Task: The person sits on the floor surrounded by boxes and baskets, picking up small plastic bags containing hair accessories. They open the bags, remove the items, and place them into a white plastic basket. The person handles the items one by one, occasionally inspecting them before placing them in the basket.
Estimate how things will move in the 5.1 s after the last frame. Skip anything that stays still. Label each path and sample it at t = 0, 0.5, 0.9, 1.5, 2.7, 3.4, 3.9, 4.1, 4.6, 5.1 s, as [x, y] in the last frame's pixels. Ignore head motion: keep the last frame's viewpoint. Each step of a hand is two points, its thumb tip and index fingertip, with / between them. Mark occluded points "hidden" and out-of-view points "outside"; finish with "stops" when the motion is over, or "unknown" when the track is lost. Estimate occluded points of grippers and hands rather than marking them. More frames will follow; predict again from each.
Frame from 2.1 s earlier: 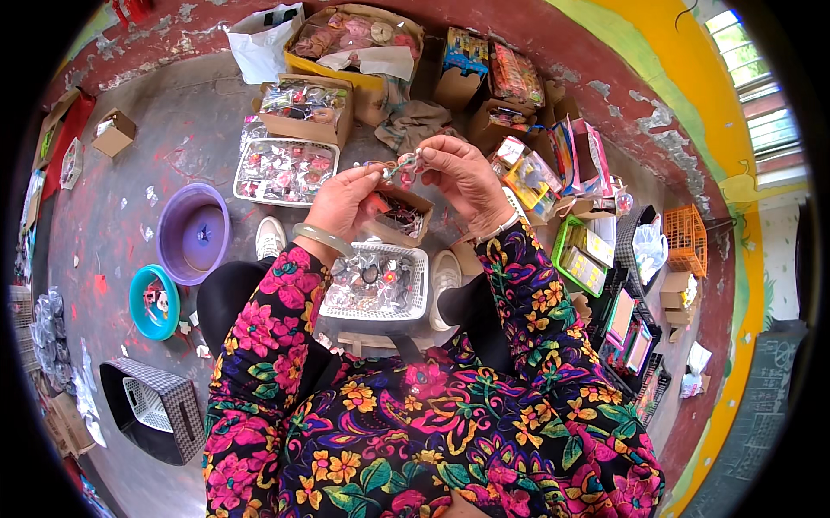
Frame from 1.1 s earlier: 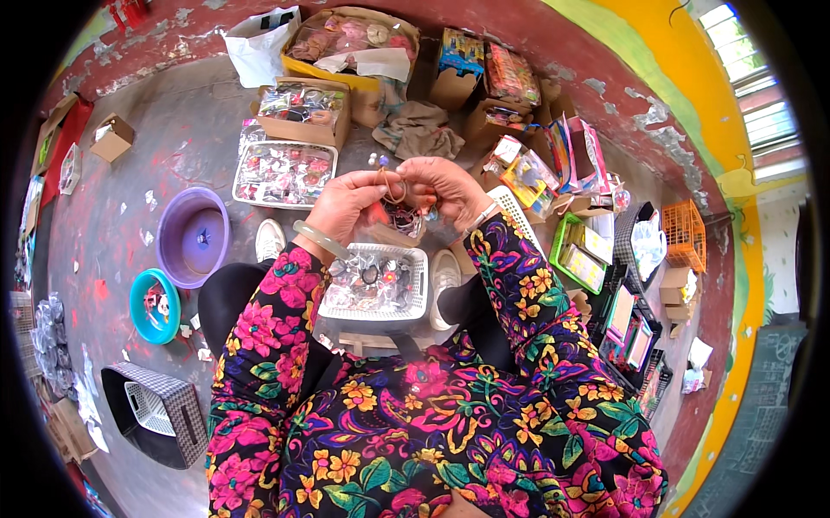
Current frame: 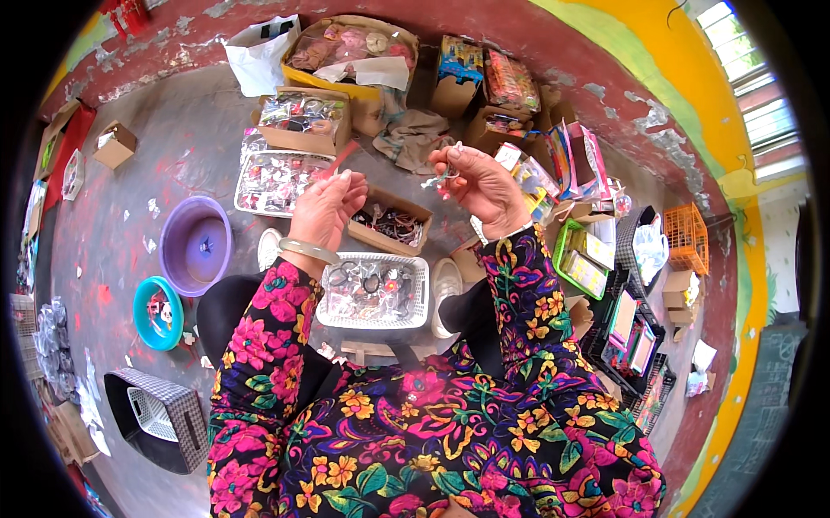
small clear plastic bag with red strip: [332, 168] [355, 176] [354, 176] [357, 177] [361, 163] [379, 176] [384, 191] [388, 198] [393, 196] [385, 195]
hair tie with colorful charms: [441, 177] [437, 166] [438, 167] [429, 177] [392, 201] [397, 200] [391, 214] [385, 218] [409, 191] [403, 172]
left hand: [343, 174]/[356, 175] [358, 185]/[369, 187] [359, 183]/[370, 187] [360, 184]/[371, 189] [363, 182]/[360, 169] [377, 200]/[375, 180] [385, 215]/[384, 193] [386, 226]/[384, 200] [382, 191]/[385, 191] [377, 191]/[385, 198]
right hand: [454, 151]/[441, 156] [455, 142]/[443, 147] [433, 166]/[427, 157] [428, 166]/[415, 171] [403, 191]/[395, 192] [396, 206]/[392, 201] [397, 217]/[391, 209] [397, 230]/[389, 222] [424, 190]/[416, 192] [416, 170]/[410, 166]

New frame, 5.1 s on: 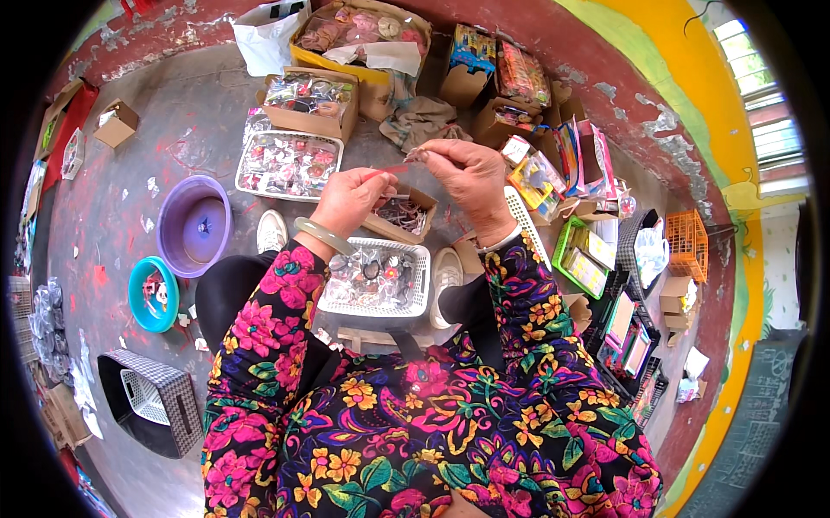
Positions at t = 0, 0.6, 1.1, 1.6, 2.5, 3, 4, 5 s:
small clear plastic bag with red strip: [394, 179] [389, 188] [389, 194] [392, 180] [399, 201] [397, 207] [395, 218] [405, 203]
hair tie with colorful charms: [415, 157] hidden hidden hidden [407, 192] [402, 206] hidden [406, 189]
left hand: [385, 175]/[393, 183] [382, 167]/[396, 166] [383, 172]/[397, 177] [377, 164]/[395, 164] [388, 188]/[398, 181] [389, 184]/[402, 184] [391, 185]/[406, 192] [393, 185]/[405, 178]
right hand: [429, 155]/[423, 151] [409, 172]/[404, 167] [403, 191]/[400, 187] [407, 173]/[403, 165] [416, 198]/[411, 185] [411, 194]/[399, 186] [413, 213]/[401, 208] [432, 166]/[423, 138]

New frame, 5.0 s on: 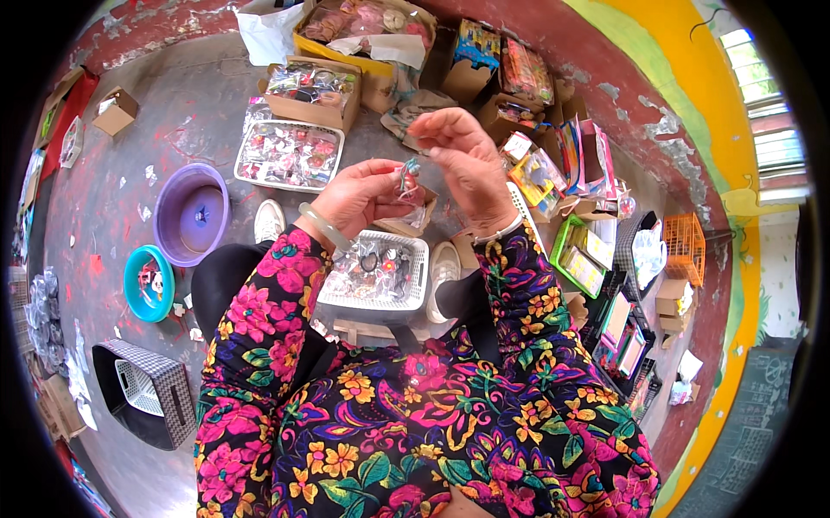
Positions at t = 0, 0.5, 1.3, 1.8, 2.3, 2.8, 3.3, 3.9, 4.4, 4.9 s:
small clear plastic bag with red strip: [407, 193] [401, 183] [399, 187] [398, 186] [400, 192] [397, 195] [396, 197] [400, 199] [400, 197] [400, 144]
hair tie with colorful charms: [409, 179] [405, 170] [400, 174] [399, 170] [403, 180] [400, 195] [403, 199] [406, 208] [402, 202] [392, 161]
left hand: [396, 175]/[408, 169] [385, 161]/[400, 152] [384, 163]/[400, 160] [379, 159]/[400, 157] [383, 164]/[403, 164] [395, 171]/[411, 168] [391, 167]/[406, 165] [387, 160]/[402, 158] [390, 158]/[402, 160] [397, 170]/[393, 155]
right hand: [436, 156]/[428, 128] [423, 166]/[416, 158] [418, 171]/[409, 161] [421, 167]/[417, 148] [418, 178]/[418, 166] [418, 184]/[416, 177] [413, 184]/[403, 173] [413, 190]/[399, 183] [417, 190]/[409, 183] [421, 154]/[425, 128]

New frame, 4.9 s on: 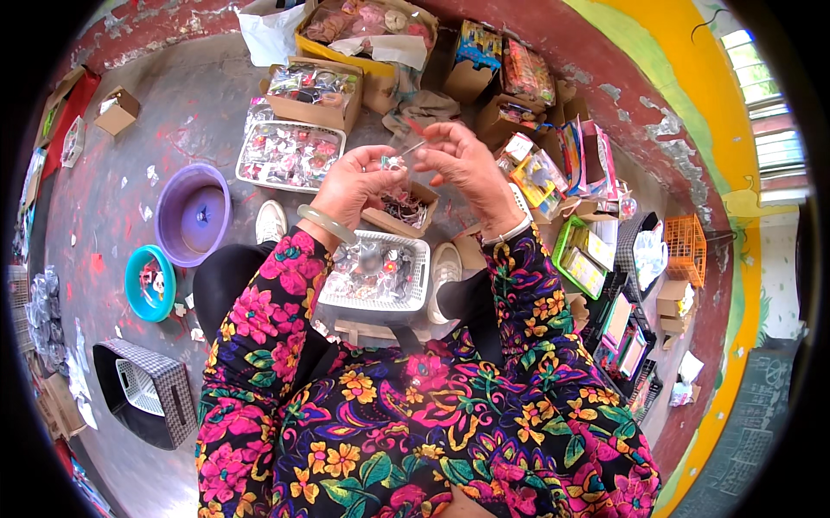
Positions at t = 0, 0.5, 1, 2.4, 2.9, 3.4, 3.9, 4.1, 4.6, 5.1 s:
small clear plastic bag with red strip: [401, 145] [400, 137] [395, 137] [388, 150] [391, 155] [396, 173] [392, 174] [394, 170] [416, 157] [406, 146]
hair tie with colorful charms: [393, 162] [398, 157] [396, 153] [394, 171] [397, 178] hidden hidden hidden [413, 177] [400, 158]
left hand: [398, 171]/[394, 155] [398, 167]/[397, 158] [389, 158]/[391, 154] [371, 145]/[385, 140] [365, 141]/[381, 136] [382, 150]/[398, 151] [384, 149]/[398, 156] [378, 145]/[393, 153] [386, 150]/[396, 156] [390, 152]/[393, 156]
right hand: [422, 155]/[426, 129] [418, 151]/[411, 153] [411, 161]/[409, 158] [409, 161]/[407, 166] [415, 159]/[413, 164] [416, 151]/[409, 149] [416, 151]/[409, 155] [419, 148]/[410, 152] [441, 132]/[430, 140] [444, 130]/[428, 135]

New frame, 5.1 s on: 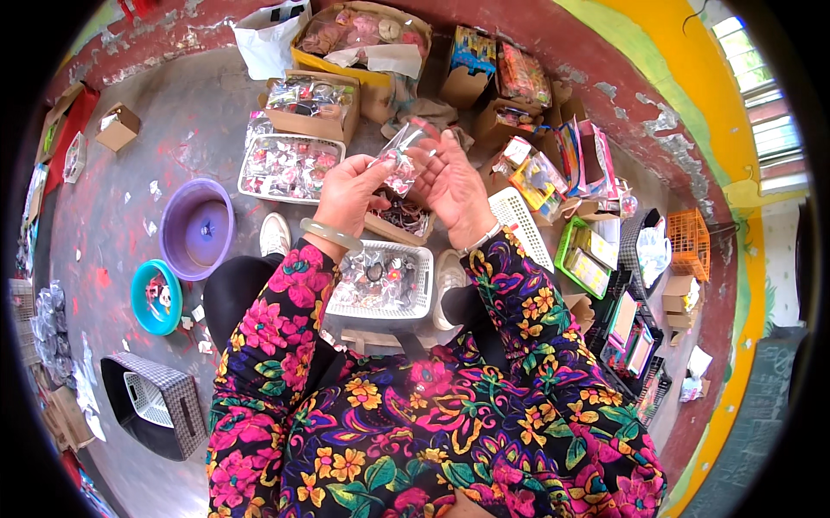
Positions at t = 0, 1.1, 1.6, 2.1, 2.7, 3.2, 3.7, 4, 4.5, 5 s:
small clear plastic bag with red strip: [403, 157] [393, 138] [379, 150] [364, 154] [372, 153] [386, 164] [385, 165] [383, 170] [380, 171] [387, 184]
hair tie with colorful charms: [398, 168] [387, 158] [385, 167] [381, 168] [381, 170] [392, 178] [390, 176] [387, 182] [384, 183] hidden
left hand: [388, 163]/[391, 167] [379, 166]/[379, 166] [388, 179]/[385, 175] [385, 177]/[383, 162] [380, 173]/[384, 166] [380, 167]/[390, 167] [373, 165]/[384, 167] [369, 169]/[379, 166] [362, 164]/[372, 160] [381, 171]/[394, 165]
right hand: [440, 139]/[425, 145] [399, 172]/[398, 170] [405, 166]/[404, 168] [402, 172]/[401, 173] [401, 175]/[400, 173] [409, 166]/[404, 169] [406, 167]/[404, 169] [402, 173]/[399, 175] [401, 174]/[399, 180] [403, 176]/[400, 164]

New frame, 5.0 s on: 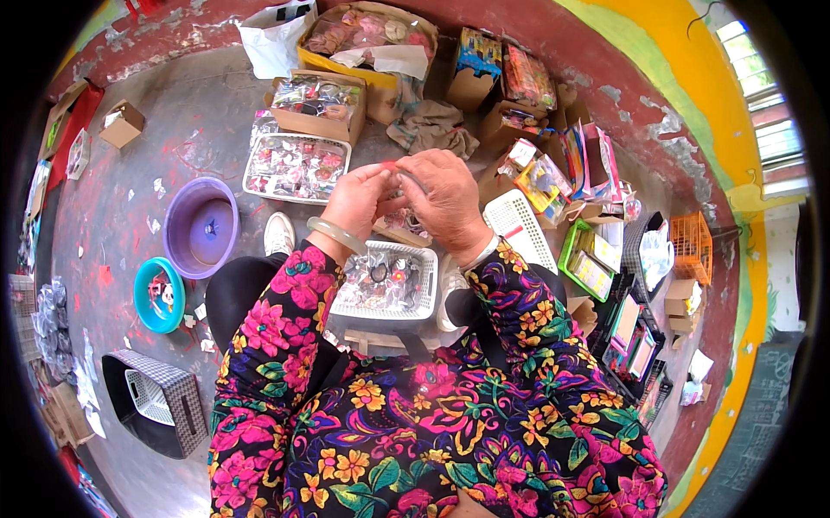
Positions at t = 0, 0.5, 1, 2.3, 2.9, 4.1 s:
small clear plastic bag with red strip: [393, 185] hidden hidden hidden hidden [378, 199]
left hand: [387, 172]/[400, 166] [401, 194]/[402, 188] [391, 192]/[407, 189] [391, 197]/[395, 198] [395, 182]/[405, 179] [375, 170]/[388, 167]
right hand: [409, 178]/[405, 165] [407, 191]/[405, 185] [403, 189]/[406, 190] [404, 197]/[408, 195] [408, 182]/[408, 183] [573, 321]/[571, 319]

